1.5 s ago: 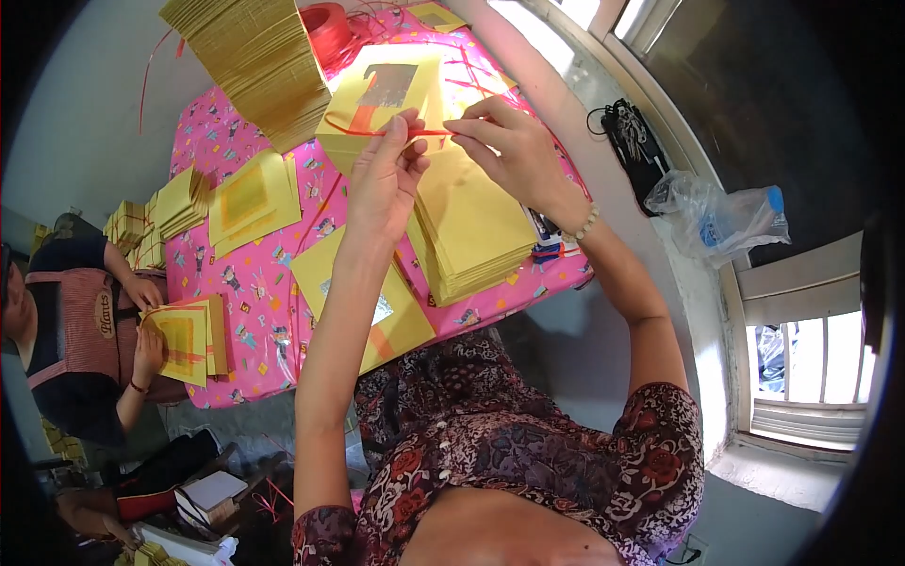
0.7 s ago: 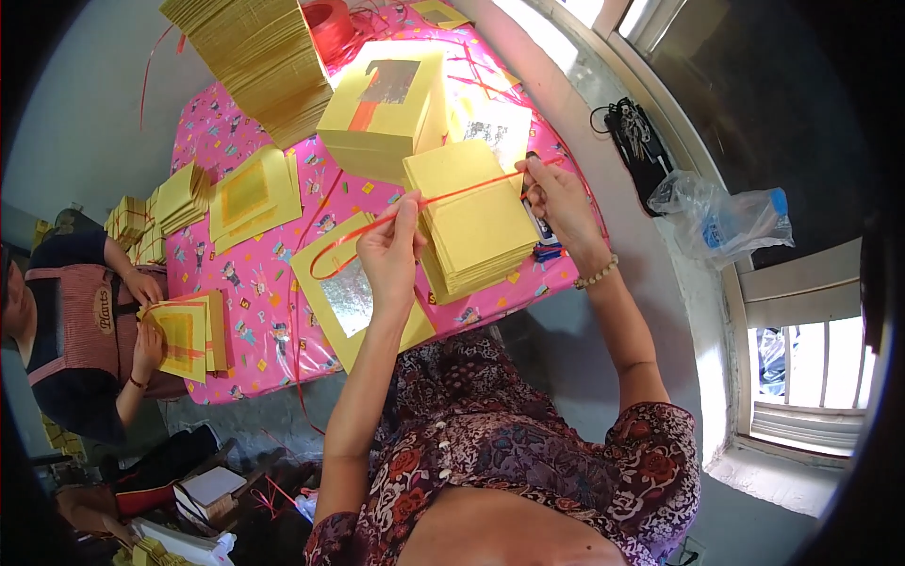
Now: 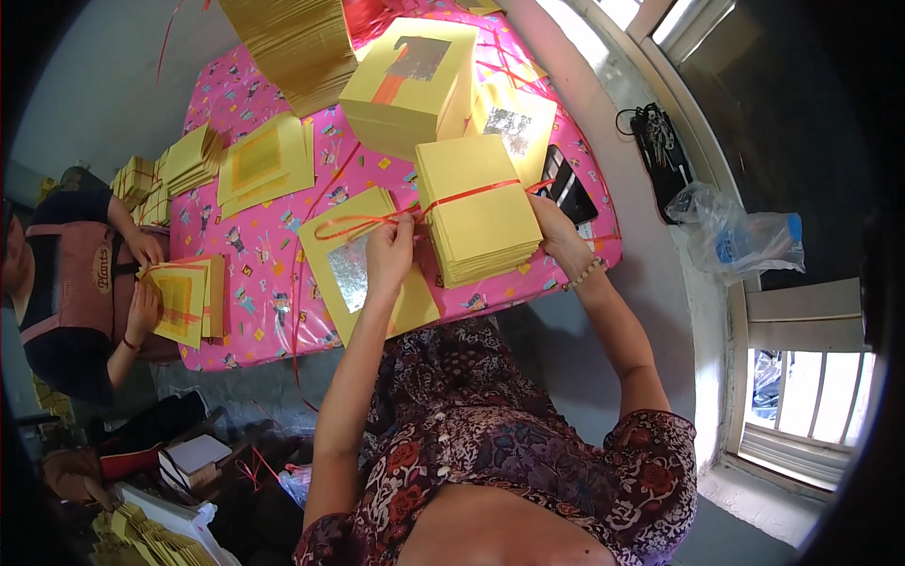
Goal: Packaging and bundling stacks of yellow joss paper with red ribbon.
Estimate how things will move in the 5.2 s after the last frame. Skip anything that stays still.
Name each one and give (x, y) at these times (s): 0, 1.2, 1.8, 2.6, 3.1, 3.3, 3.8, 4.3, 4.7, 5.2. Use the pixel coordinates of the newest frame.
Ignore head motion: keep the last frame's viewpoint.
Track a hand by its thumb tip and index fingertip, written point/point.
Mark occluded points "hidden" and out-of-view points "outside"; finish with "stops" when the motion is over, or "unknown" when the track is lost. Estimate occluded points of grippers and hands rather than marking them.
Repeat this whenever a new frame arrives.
stack of folded yellow joss paper: (477, 207) (487, 202) (498, 201) (496, 204) (423, 216) (351, 232) (340, 269) (347, 275) stops
red ribbon: (445, 200) (462, 191) (479, 187) (475, 204) (364, 240) (358, 306) (327, 277) (316, 245) (323, 235) (340, 223)
left hand: (404, 213)/(422, 224) (438, 215)/(451, 213) (437, 219)/(452, 213) (432, 211)/(450, 202) (332, 199)/(348, 176) (337, 263)/(360, 239) (321, 267)/(333, 258) (321, 240)/(318, 220) (333, 230)/(337, 217) (337, 235)/(337, 234)

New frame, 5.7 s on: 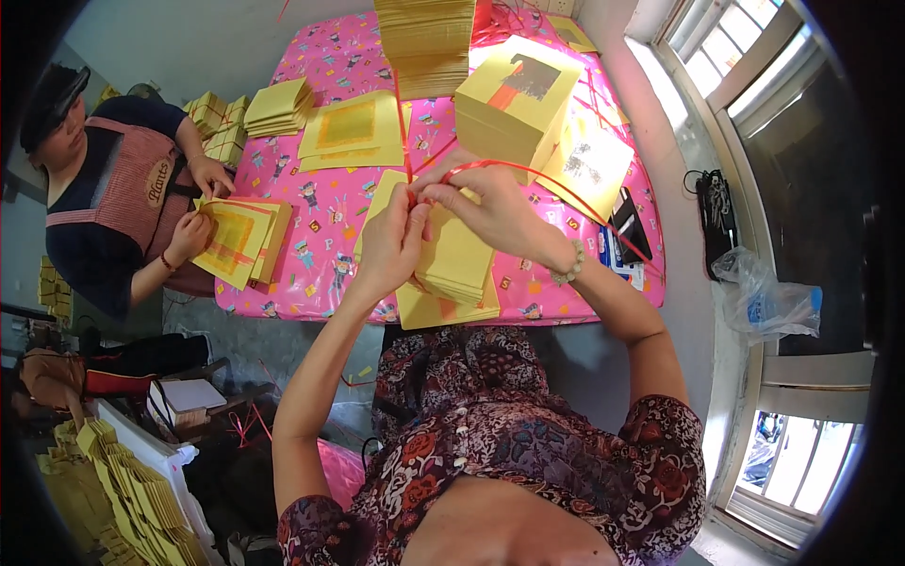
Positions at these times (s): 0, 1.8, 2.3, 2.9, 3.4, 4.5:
stack of folded yellow joss paper: (441, 243) (441, 243) (441, 243) (439, 237) (435, 262) (433, 239)
red ribbon: (419, 191) (434, 234) (434, 230) (438, 231) (428, 269) (419, 235)
left hand: (424, 207)/(425, 203) (383, 215)/(395, 212) (309, 193)/(333, 190) (381, 235)/(387, 230) (381, 223)/(395, 220) (394, 199)/(408, 185)
right hand: (431, 207)/(423, 189) (509, 259)/(508, 278) (515, 265)/(511, 287) (497, 265)/(493, 275) (502, 264)/(500, 269) (502, 266)/(498, 252)

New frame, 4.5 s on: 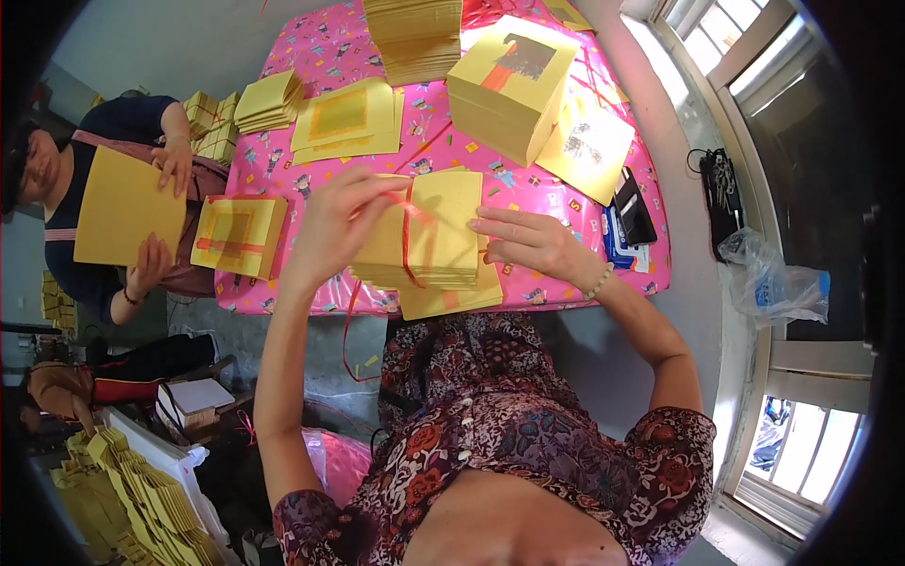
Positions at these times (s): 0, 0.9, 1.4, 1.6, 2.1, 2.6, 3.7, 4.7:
stack of folded yellow joss paper: (421, 231) (442, 236) (458, 203) (460, 195) (428, 231) (420, 219) stops
red ribbon: (409, 226) (446, 196) (462, 125) (458, 140) (397, 180) (383, 180) (405, 162) (407, 169)
left hand: (380, 191)/(394, 175) (426, 186)/(433, 181) (420, 139)/(426, 125) (426, 148)/(437, 139) (383, 184)/(388, 164) (401, 184)/(404, 171) (396, 172)/(396, 154) (384, 180)/(393, 163)
right hand: (497, 254)/(493, 240) (456, 210)/(465, 196) (464, 132)/(471, 117) (463, 140)/(468, 127) (401, 184)/(409, 171) (386, 171)/(396, 161) (413, 166)/(422, 160) (423, 172)/(429, 168)

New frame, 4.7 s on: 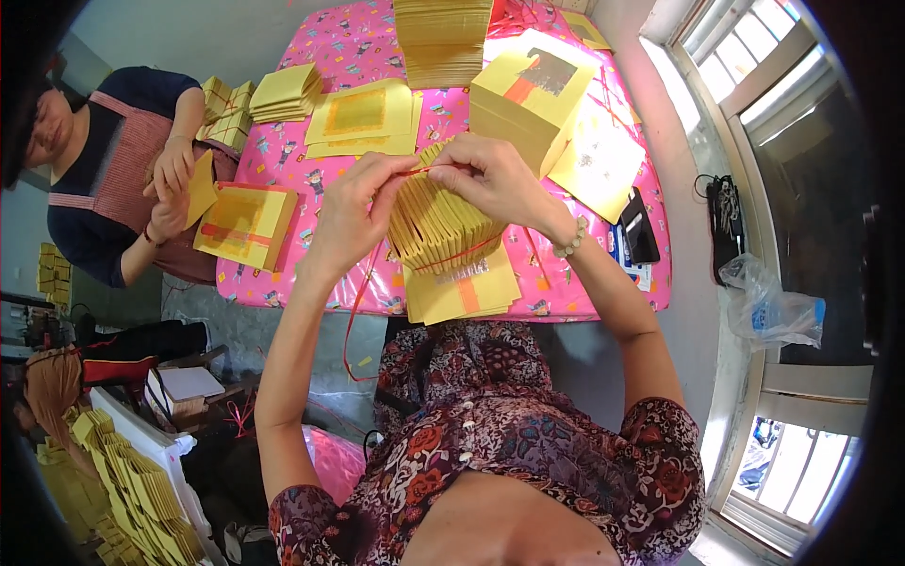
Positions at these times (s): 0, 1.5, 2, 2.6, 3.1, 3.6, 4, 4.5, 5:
red ribbon: (423, 170) (451, 178) (447, 179) (422, 168) (443, 169) (443, 165) (437, 163) (443, 170) (435, 177)
left hand: (399, 178)/(410, 162) (416, 168)/(415, 182) (429, 189)/(426, 191) (429, 172)/(421, 155) (427, 171)/(437, 171) (435, 179)/(438, 176) (432, 178)/(425, 161) (430, 177)/(424, 158) (427, 176)/(417, 162)
right hand: (439, 174)/(444, 170) (478, 172)/(483, 177) (477, 163)/(486, 167) (426, 167)/(436, 158) (450, 191)/(455, 181) (441, 185)/(455, 174) (439, 184)/(450, 173) (447, 178)/(454, 167) (443, 184)/(446, 176)

